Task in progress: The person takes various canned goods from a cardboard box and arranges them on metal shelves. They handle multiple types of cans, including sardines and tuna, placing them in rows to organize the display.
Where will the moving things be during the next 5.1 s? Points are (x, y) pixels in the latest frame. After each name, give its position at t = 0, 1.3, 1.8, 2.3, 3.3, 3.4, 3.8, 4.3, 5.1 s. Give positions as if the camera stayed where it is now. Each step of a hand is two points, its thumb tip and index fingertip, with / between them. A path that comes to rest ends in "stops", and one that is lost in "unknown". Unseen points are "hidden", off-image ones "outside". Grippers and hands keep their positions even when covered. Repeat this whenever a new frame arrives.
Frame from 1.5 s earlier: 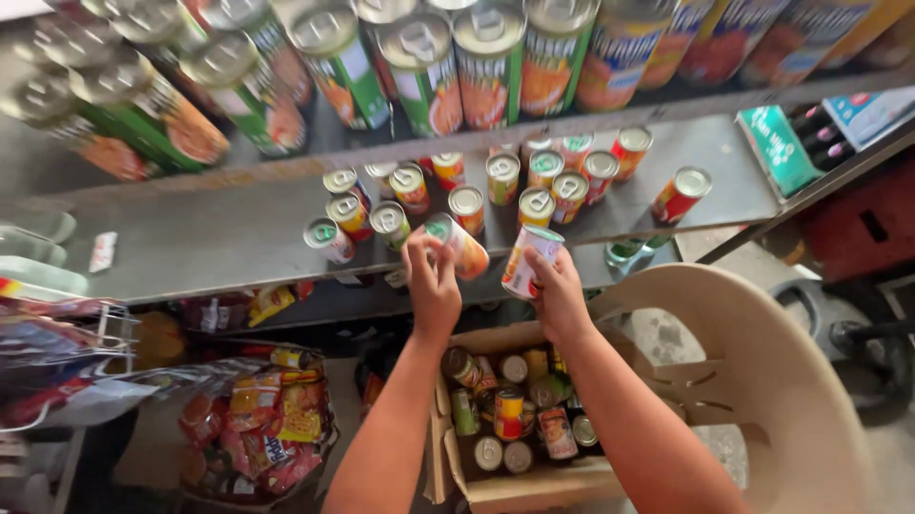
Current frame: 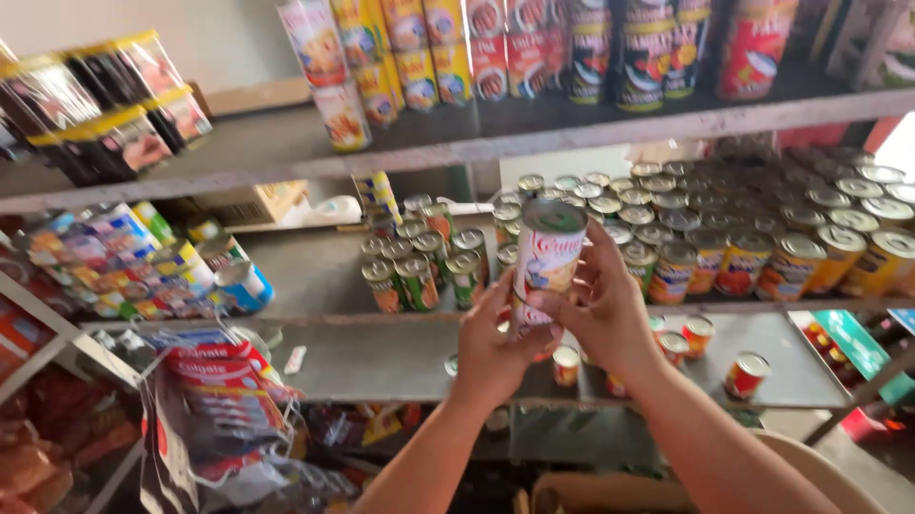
white Century Tuna can: (532, 316) (370, 122) (379, 118) stops
white Century Tuna can: (550, 250) (357, 44) stops
yellow and red can: hidden hidden hidden hidden (609, 370) (612, 369) (600, 366) (585, 370) (585, 370)
left hand: (551, 329)/(517, 266) (332, 119)/(297, 111) (353, 151)/(341, 145) (563, 314)/(553, 307) (572, 358)/(571, 346) (583, 349)/(586, 331) (584, 342)/(581, 320) (614, 352)/(612, 339) (603, 320)/(599, 303)
right hand: (537, 300)/(575, 218) (343, 90)/(364, 40) (371, 110)/(376, 40) (567, 314)/(556, 294) (602, 376)/(611, 358) (605, 376)/(621, 356) (604, 375)/(603, 357) (617, 355)/(627, 325) (624, 362)/(632, 335)

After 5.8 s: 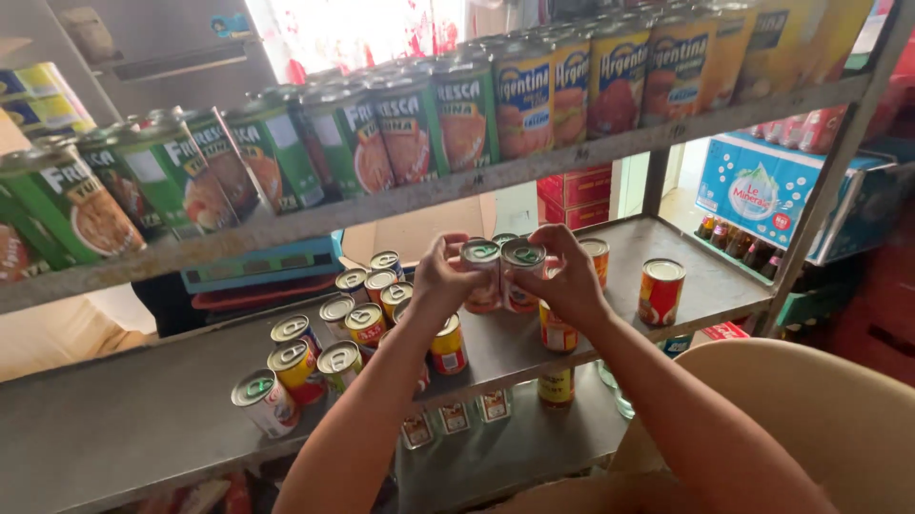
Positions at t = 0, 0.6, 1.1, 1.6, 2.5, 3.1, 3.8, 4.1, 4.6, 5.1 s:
white Century Tuna can: (480, 274) (517, 330) (546, 205) hidden outside outside outside stops
white Century Tuna can: (522, 276) (634, 209) hidden hidden hidden outside hidden hidden hidden hidden
left hand: (490, 279)/(460, 236) (556, 364)/(488, 265) unknown
right hand: (511, 280)/(531, 245) (630, 226)/(652, 171) unknown

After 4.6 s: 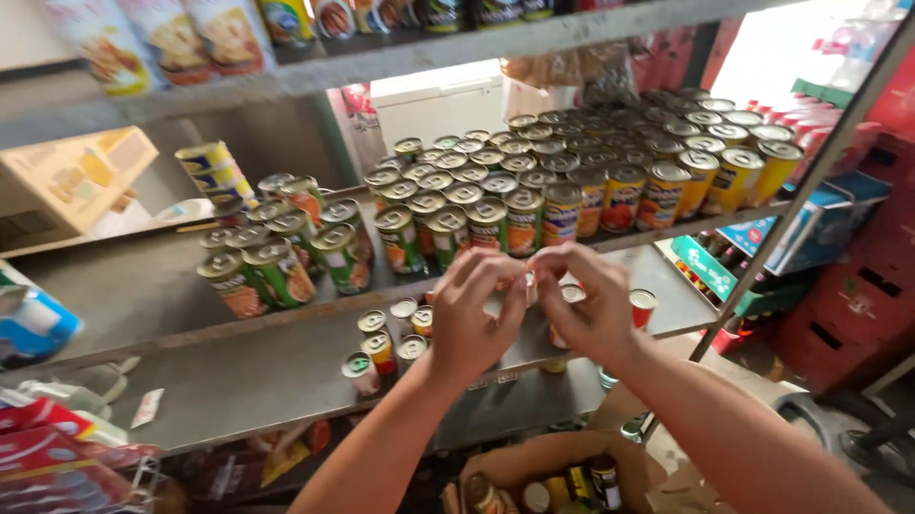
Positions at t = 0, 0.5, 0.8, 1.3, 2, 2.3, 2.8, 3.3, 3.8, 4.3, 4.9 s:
white Century Tuna can: (553, 288) (553, 288) (553, 288) (553, 288) (553, 288) (550, 282) (537, 306) (553, 349) (493, 355) (305, 123) outside
white Century Tuna can: (525, 291) (525, 291) (525, 291) (526, 304) (546, 322) (544, 330) (562, 347) (602, 312) (512, 279) (349, 9) outside
left hand: (522, 276)/(520, 269) (536, 345)/(532, 333) (526, 324)/(519, 293) (536, 301)/(514, 290) (546, 279)/(535, 262) (553, 292)/(541, 268) (550, 314)/(534, 291) (564, 379)/(546, 322) (520, 378)/(499, 305) (358, 175)/(334, 84) outside
right hand: (546, 276)/(539, 265) (540, 348)/(537, 343) (537, 345)/(535, 331) (533, 336)/(542, 332) (533, 328)/(564, 308) (531, 337)/(561, 319) (542, 357)/(571, 331) (588, 319)/(614, 283) (492, 321)/(524, 235) (295, 102)/outside outside

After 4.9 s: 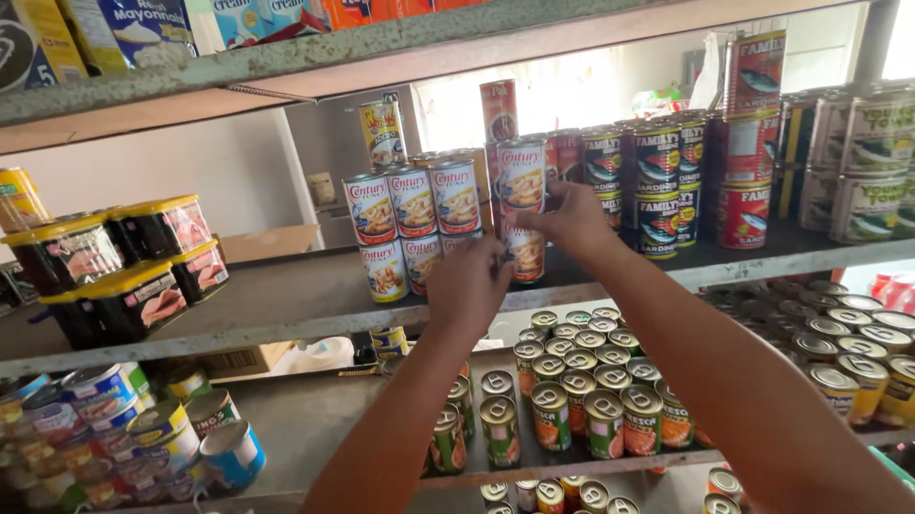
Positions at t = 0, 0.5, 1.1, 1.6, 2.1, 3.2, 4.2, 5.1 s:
white Century Tuna can: (525, 253) (509, 255) (509, 241) stops
white Century Tuna can: (520, 180) (504, 190) (497, 175) stops
white Century Tuna can: (675, 451) (675, 451) (675, 451) (675, 451) (675, 451) (674, 481) outside outside
yellow Wow Ulam caldereta can: (650, 450) (650, 450) (650, 450) (650, 450) (650, 450) hidden (664, 471) outside
left hand: (514, 267)/(498, 250) (503, 269)/(497, 267) (539, 294)/(536, 287) (720, 486)/(727, 479) outside (679, 458)/(674, 442) (670, 454)/(661, 444) outside
right hand: (514, 221)/(521, 198) (496, 226)/(498, 200) (552, 243)/(579, 187) (738, 431)/(733, 417) outside outside/(691, 492) outside/(703, 513) outside

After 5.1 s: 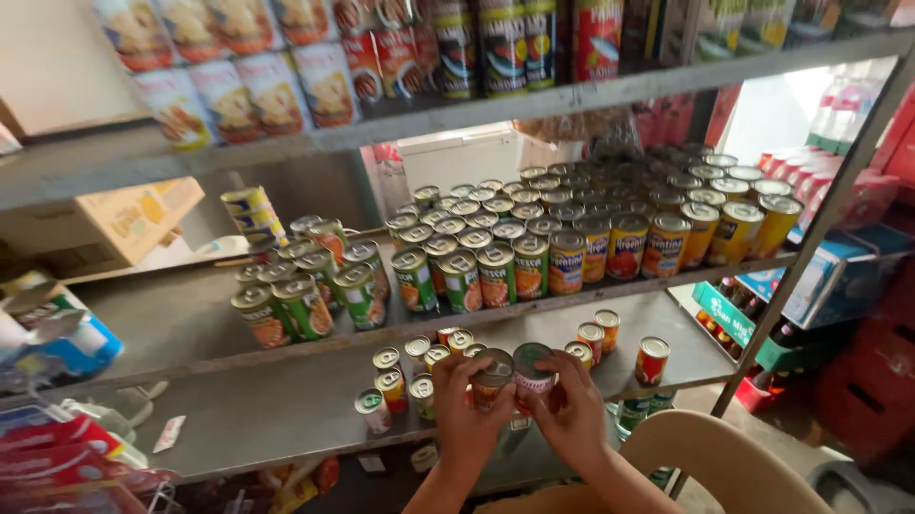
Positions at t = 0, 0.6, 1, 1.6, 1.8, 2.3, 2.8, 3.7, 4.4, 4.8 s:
white Century Tuna can: (535, 374) (402, 77) (384, 60) (395, 86) stops
yellow Wow Ulam caldereta can: (490, 380) (296, 61) (279, 33) (307, 42) (312, 25) outside outside outside outside outside
yellow Wow Ulam adobo can: outside outside outside outside outside outside outside outside (262, 29) (292, 85)
left hand: (507, 388)/(486, 362) (312, 43)/outside (292, 0)/outside (330, 50)/outside (338, 40)/outside outside outside outside (260, 30)/outside (288, 84)/(233, 28)
right hand: (529, 391)/(542, 362) (357, 74)/(386, 9) (335, 30)/outside (370, 41)/outside (368, 31)/outside outside outside outside outside outside

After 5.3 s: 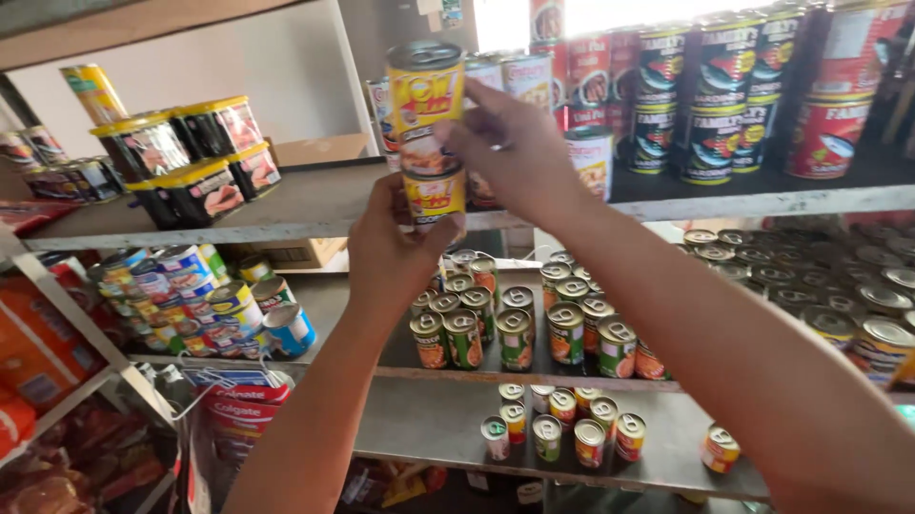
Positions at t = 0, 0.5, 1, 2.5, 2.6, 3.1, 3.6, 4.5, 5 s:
yellow Wow Ulam caldereta can: (427, 109) (338, 113) (324, 102) hidden hidden hidden hidden hidden hidden
yellow Wow Ulam adobo can: (436, 204) (357, 194) (344, 168) hidden hidden hidden hidden hidden hidden
left hand: (460, 218)/(421, 181) (374, 206)/(342, 183) (359, 173)/(324, 163) (412, 229)/(417, 233) (478, 284)/(484, 282) (661, 503)/(658, 494) outside outside outside
right hand: (436, 135)/(435, 79) (350, 155)/(363, 107) (388, 218)/(386, 204) (517, 279)/(505, 260) (570, 307)/(557, 290) (770, 472)/(757, 461) outside outside outside

